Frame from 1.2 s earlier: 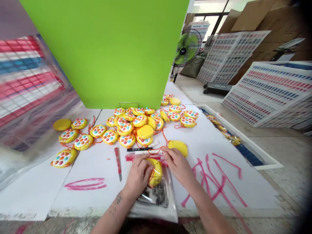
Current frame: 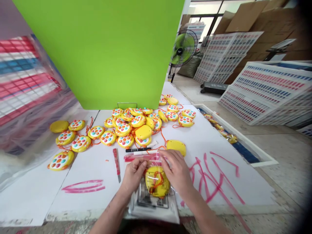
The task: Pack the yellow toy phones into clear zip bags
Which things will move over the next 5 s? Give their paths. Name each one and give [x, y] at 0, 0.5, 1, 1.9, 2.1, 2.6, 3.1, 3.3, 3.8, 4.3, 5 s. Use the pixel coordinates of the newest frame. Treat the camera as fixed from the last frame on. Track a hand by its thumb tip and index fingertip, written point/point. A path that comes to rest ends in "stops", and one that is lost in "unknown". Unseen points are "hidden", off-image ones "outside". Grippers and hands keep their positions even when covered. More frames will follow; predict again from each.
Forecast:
yellow toy phone: [157, 181] [155, 184] [159, 184] [160, 183] [162, 180] [161, 180] [177, 163] [246, 119] hidden hidden hidden
yellow toy phone: [176, 148] [176, 148] [176, 148] [176, 148] [176, 148] [176, 148] [176, 148] [176, 148] [175, 149] [180, 149] [155, 171]
clear plastic bag: [156, 182] [154, 187] [160, 184] [160, 181] [162, 178] [161, 178] [176, 162] [248, 119] hidden hidden hidden
pink peel-off strip: [154, 157] [173, 157] [189, 157] hidden hidden hidden hidden hidden hidden hidden hidden
left hand: [147, 162]/[149, 162] [150, 165]/[154, 162] [147, 163]/[152, 158] [148, 164]/[150, 158] [148, 164]/[151, 159] [145, 164]/[148, 170] [146, 163]/[147, 158] [150, 166]/[151, 166] [154, 170]/[151, 170] [154, 171]/[154, 158] [152, 168]/[154, 167]
right hand: [163, 157]/[157, 151] [148, 161]/[142, 155] [207, 156]/[204, 154] [171, 165]/[168, 164] [177, 165]/[175, 163] [179, 158]/[174, 161] [197, 153]/[195, 155] [239, 147]/[240, 141] [174, 151]/[180, 139] [183, 153]/[185, 146] [159, 158]/[153, 155]

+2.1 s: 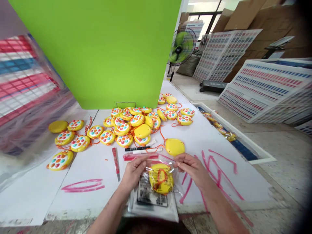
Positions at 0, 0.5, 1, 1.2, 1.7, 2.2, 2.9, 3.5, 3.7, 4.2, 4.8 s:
yellow toy phone: [161, 178] [160, 178] [176, 161] [243, 117] hidden hidden hidden hidden hidden hidden hidden
yellow toy phone: [175, 147] [175, 147] [175, 147] [175, 147] [174, 148] [179, 148] [154, 170] [157, 189] [156, 186] [158, 182] [160, 186]
clear plastic bag: [161, 177] [160, 177] [176, 160] [246, 116] hidden hidden hidden hidden hidden hidden hidden
clear plastic bag: hidden hidden [154, 190] [154, 190] [154, 190] [154, 190] [155, 186] [157, 187] [156, 184] [157, 181] [159, 184]
pink peel-off strip: hidden hidden hidden hidden hidden hidden hidden hidden [152, 157] [157, 155] [161, 156]
left hand: [147, 162]/[150, 157] [144, 163]/[147, 169] [145, 161]/[146, 156] [149, 165]/[150, 165] [153, 169]/[151, 168] [153, 169]/[153, 157] [151, 166]/[153, 166] [147, 165]/[149, 168] [144, 163]/[141, 152] [146, 163]/[150, 164] [148, 166]/[153, 163]
right hand: [176, 163]/[174, 161] [177, 157]/[173, 159] [195, 152]/[193, 153] [237, 144]/[238, 138] [174, 150]/[179, 137] [182, 152]/[184, 145] [158, 156]/[152, 154] [162, 156]/[158, 148] [165, 155]/[161, 147] [164, 157]/[159, 148] [165, 153]/[161, 145]

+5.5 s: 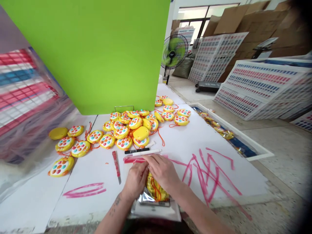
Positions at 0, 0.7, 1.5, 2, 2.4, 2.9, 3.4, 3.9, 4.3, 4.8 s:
yellow toy phone: [157, 187] [157, 181] [158, 179] [160, 177] [161, 178] [161, 178] [234, 116] hidden hidden hidden
yellow toy phone: [140, 133] [140, 133] [140, 133] [140, 133] [140, 133] [140, 133] [140, 133] [140, 132] [158, 140] [163, 156]
clear plastic bag: [156, 187] [157, 180] [159, 179] [160, 176] [161, 178] [161, 178] [234, 116] hidden hidden hidden
pink peel-off strip: [163, 157] [156, 156] [196, 153] hidden hidden hidden hidden hidden hidden hidden
left hand: [148, 167]/[153, 167] [145, 163]/[149, 159] [147, 164]/[149, 160] [146, 163]/[148, 160] [144, 166]/[148, 169] [144, 162]/[146, 158] [153, 170]/[155, 167] [153, 172]/[152, 171] [152, 172]/[154, 169] [153, 171]/[154, 172]
right hand: [150, 163]/[142, 157] [161, 158]/[161, 149] [204, 148]/[195, 140] [170, 162]/[169, 162] [174, 163]/[173, 165] [172, 160]/[167, 155] [194, 136]/[196, 127] [141, 136]/[147, 124] [164, 134]/[161, 130] [165, 146]/[160, 142]

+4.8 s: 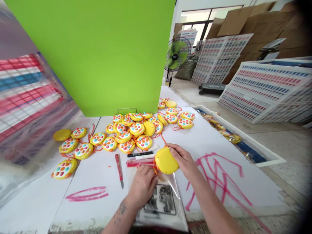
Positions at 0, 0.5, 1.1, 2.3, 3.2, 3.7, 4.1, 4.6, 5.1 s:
yellow toy phone: [167, 161] [159, 179] [161, 195] [158, 190] [161, 185] [162, 183] [165, 182] [163, 183] [162, 180]
clear plastic bag: [160, 197] [159, 196] [161, 193] [158, 192] [162, 186] [162, 182] [165, 182] [163, 182] [162, 180]
pink peel-off strip: hidden hidden [153, 164] [166, 157] [191, 155] [196, 154] stops
left hand: [157, 176]/[158, 177] [153, 172]/[156, 173] [151, 171]/[152, 174] [151, 169]/[152, 164] [150, 167]/[151, 164] [150, 166]/[150, 166] [150, 168]/[154, 164] [151, 168]/[152, 162] [144, 168]/[148, 172]
right hand: [169, 150]/[164, 146] [156, 159]/[150, 157] [164, 164]/[156, 154] [149, 164]/[140, 156] [195, 147]/[202, 140] [171, 165]/[169, 164] [176, 166]/[177, 167] [170, 165]/[171, 166] [176, 161]/[174, 163]

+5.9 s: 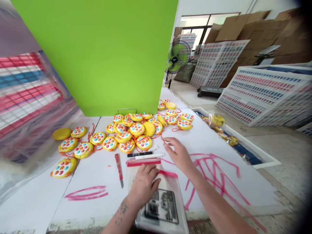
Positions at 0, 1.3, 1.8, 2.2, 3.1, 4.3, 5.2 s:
yellow toy phone: [144, 142] [171, 162] [160, 181] [161, 182] [159, 190] stops
clear plastic bag: [161, 201] [161, 202] [160, 198] [161, 199] [161, 197] [158, 189] [159, 190]
pink peel-off strip: [169, 174] hidden hidden hidden hidden [162, 154] [163, 155]
left hand: [159, 179]/[162, 173] [160, 180]/[160, 180] [156, 176]/[158, 177] [155, 175]/[156, 177] [154, 174]/[156, 176] [148, 167]/[151, 164] [149, 169]/[152, 165]
right hand: [166, 143]/[163, 138] [173, 155]/[168, 153] [162, 161]/[156, 162] [169, 168]/[161, 161] [161, 166]/[162, 176] [152, 165]/[144, 159] [150, 165]/[142, 159]

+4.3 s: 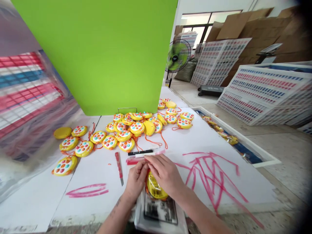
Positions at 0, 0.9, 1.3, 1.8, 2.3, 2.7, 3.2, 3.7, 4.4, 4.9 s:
yellow toy phone: [157, 185] [158, 186] [160, 183] [159, 182] [162, 178] [160, 177] [213, 109] hidden hidden hidden
yellow toy phone: [137, 129] [137, 129] [137, 129] [137, 129] [137, 129] [137, 129] [137, 129] [137, 129] [143, 143] [145, 142]
clear plastic bag: [157, 187] [158, 188] [161, 182] [161, 181] [162, 177] [161, 176] [213, 109] hidden hidden hidden
pink peel-off strip: [161, 152] [163, 154] [173, 152] hidden hidden hidden hidden hidden hidden hidden
left hand: [148, 165]/[151, 162] [149, 167]/[152, 163] [146, 164]/[150, 161] [149, 164]/[150, 163] [147, 166]/[151, 163] [144, 163]/[145, 172] [155, 172]/[155, 178] [154, 173]/[155, 178] [155, 175]/[157, 179] [161, 182]/[158, 180]
right hand: [152, 163]/[144, 157] [149, 163]/[142, 157] [182, 148]/[179, 149] [185, 152]/[180, 149] [175, 163]/[173, 162] [175, 157]/[171, 157] [192, 139]/[191, 132] [167, 140]/[166, 142] [144, 150]/[144, 140] [144, 150]/[147, 140]

